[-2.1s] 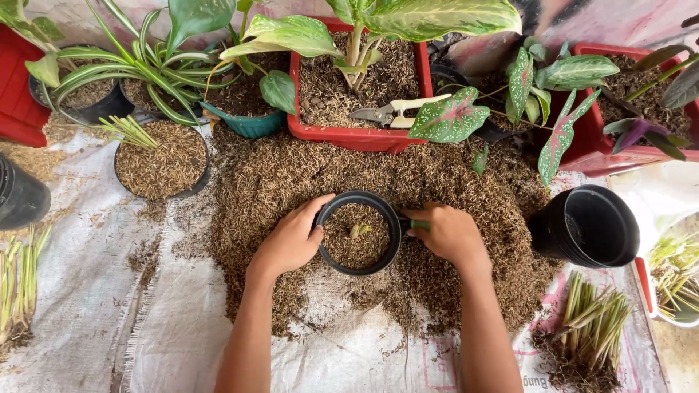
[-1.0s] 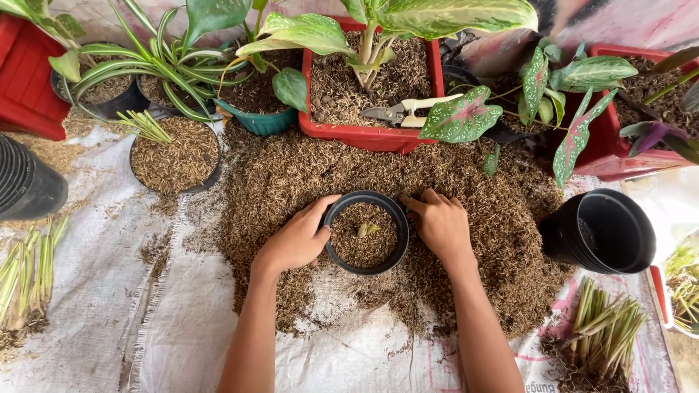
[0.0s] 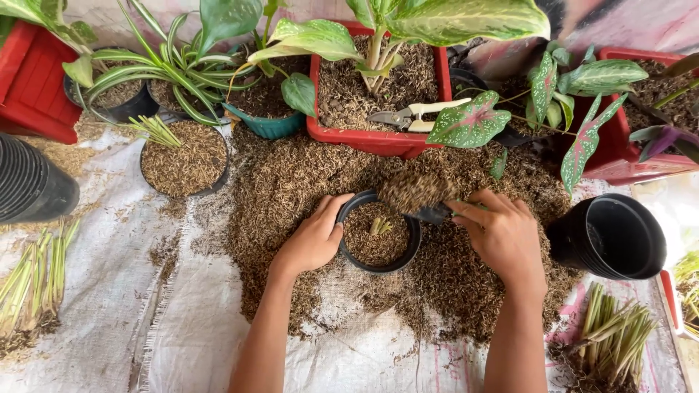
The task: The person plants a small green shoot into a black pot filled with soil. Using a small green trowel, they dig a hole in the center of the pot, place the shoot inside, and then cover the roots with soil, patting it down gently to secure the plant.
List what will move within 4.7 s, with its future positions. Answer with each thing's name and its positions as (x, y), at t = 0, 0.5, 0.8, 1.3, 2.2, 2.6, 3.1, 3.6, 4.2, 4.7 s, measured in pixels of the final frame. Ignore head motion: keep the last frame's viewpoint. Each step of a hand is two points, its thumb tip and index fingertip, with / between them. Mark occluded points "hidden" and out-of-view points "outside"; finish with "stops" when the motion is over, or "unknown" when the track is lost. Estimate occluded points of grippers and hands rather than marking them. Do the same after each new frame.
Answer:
garden trowel with green handle: (433, 210) (435, 222) (426, 216) (431, 202) (467, 236) (446, 232) (436, 225) (426, 215) (424, 206) (439, 188)
right hand: (453, 213)/(454, 206) (448, 225)/(448, 220) (443, 223)/(442, 217) (456, 215)/(454, 211) (492, 258)/(481, 242) (456, 241)/(448, 230) (444, 233)/(437, 220) (429, 218)/(424, 208) (444, 213)/(440, 201) (465, 203)/(459, 195)

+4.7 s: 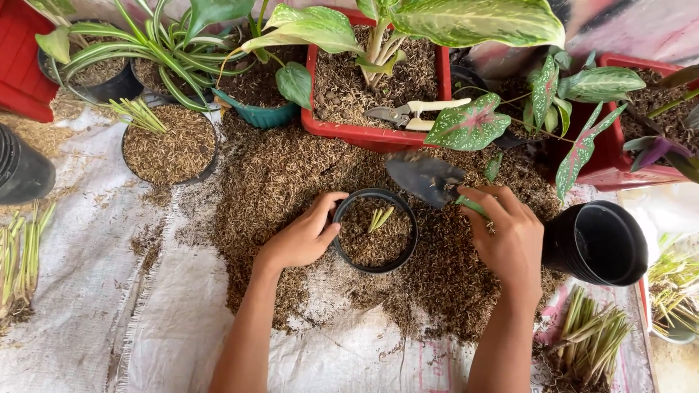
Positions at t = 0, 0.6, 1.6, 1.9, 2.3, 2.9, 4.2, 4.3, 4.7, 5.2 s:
garden trowel with green handle: (440, 188) (407, 206) (452, 228) (463, 248) (451, 252) (417, 251) (400, 259) (409, 262) (429, 265) (441, 259)
left hand: (334, 227)/(344, 201) (333, 233)/(340, 206) (373, 226)/(376, 207) (393, 235)/(395, 220) (377, 230)/(381, 210) (342, 218)/(351, 196) stops
right hand: (465, 204)/(460, 196) (435, 214)/(427, 211) (470, 206)/(481, 191) (487, 225)/(498, 230) (468, 230)/(475, 239) (438, 240)/(443, 247) (406, 240)/(410, 248) (424, 241)/(429, 251) (440, 242)/(444, 250) (455, 238)/(459, 246)

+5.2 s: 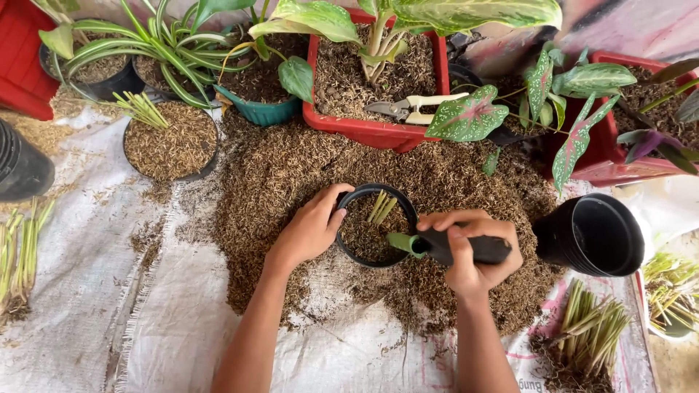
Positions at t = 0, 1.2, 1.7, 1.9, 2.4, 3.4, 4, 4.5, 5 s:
garden trowel with green handle: (442, 246) (418, 244) (410, 264) (406, 257) (410, 246) (455, 235) (458, 236) (456, 219) (448, 205)
left hand: (342, 212)/(351, 189) (341, 208)/(351, 188) (340, 211)/(350, 189) (341, 210)/(352, 190) (340, 210)/(352, 189) (344, 219)/(351, 190) (339, 208)/(355, 182) (369, 208)/(382, 185) (374, 227)/(396, 214)
right hand: (456, 225)/(461, 232) (430, 226)/(447, 235) (413, 251)/(422, 259) (407, 239)/(411, 247) (413, 226)/(420, 232) (463, 214)/(476, 215) (469, 217)/(487, 224) (457, 197)/(473, 197) (456, 185)/(471, 186)

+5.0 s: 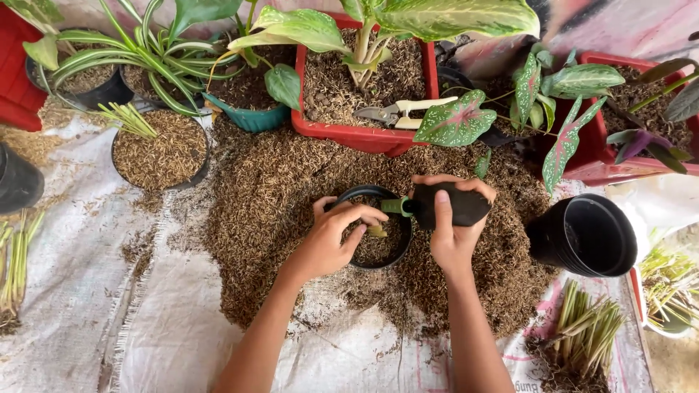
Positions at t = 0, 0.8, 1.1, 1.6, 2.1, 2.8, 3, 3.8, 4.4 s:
garden trowel with green handle: (433, 206) (441, 217) (436, 219) (432, 217) (428, 214) (434, 215) (444, 221) (443, 218) (442, 224)
left hand: (363, 230)/(384, 217) (359, 228)/(377, 234) (356, 225)/(374, 233) (341, 222)/(345, 191) (333, 218)/(342, 192) (331, 227)/(341, 195) (328, 217)/(343, 186) (329, 217)/(339, 193) (328, 225)/(334, 198)
right hand: (440, 187)/(455, 187) (454, 196)/(475, 197) (443, 197)/(464, 196) (427, 199)/(452, 191) (424, 193)/(446, 188) (424, 197)/(453, 189) (442, 197)/(473, 195) (443, 196)/(471, 190) (441, 203)/(469, 201)

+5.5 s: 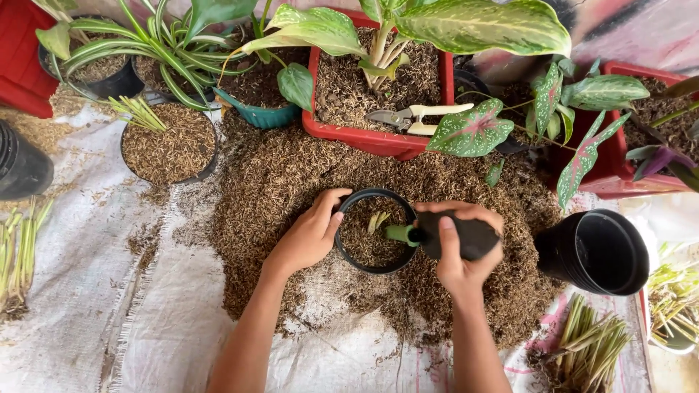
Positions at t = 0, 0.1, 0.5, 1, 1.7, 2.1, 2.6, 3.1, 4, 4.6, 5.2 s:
garden trowel with green handle: (439, 236) (454, 238) (450, 219) (465, 237) (450, 226) (460, 237) (472, 233) (451, 228) (464, 232) stops
left hand: (336, 214)/(349, 192) (342, 218)/(345, 201) (339, 220)/(349, 199) (339, 231)/(345, 207) (337, 230)/(343, 208) (341, 220)/(348, 200) (341, 218)/(350, 195) (339, 225)/(346, 203) (340, 223)/(348, 198) stops
right hand: (442, 212)/(451, 212) (464, 219)/(476, 219) (453, 197)/(469, 197) (473, 211)/(494, 215) (451, 203)/(471, 199) (463, 212)/(485, 206) (478, 215)/(554, 231) (451, 208)/(503, 211) (479, 212)/(534, 223) (467, 215)/(526, 219) (469, 210)/(530, 210)

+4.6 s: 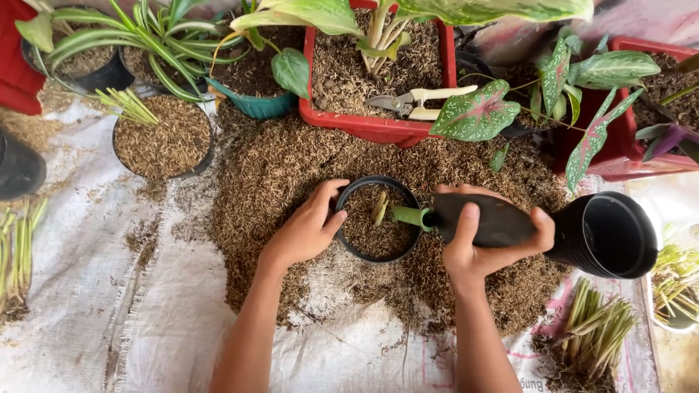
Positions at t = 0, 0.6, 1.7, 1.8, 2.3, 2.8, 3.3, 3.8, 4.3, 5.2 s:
garden trowel with green handle: (463, 219) (466, 217) (450, 211) (464, 215) (458, 214) (456, 202) (457, 211) (475, 206) (456, 207) (459, 217)
right hand: (470, 201)/(532, 204) (472, 196)/(537, 195) (450, 189)/(520, 185) (469, 196)/(545, 205) (446, 194)/(521, 184) (444, 186)/(516, 180) (447, 189)/(536, 191) (470, 185)/(567, 188) (443, 192)/(523, 185) (456, 198)/(543, 201)

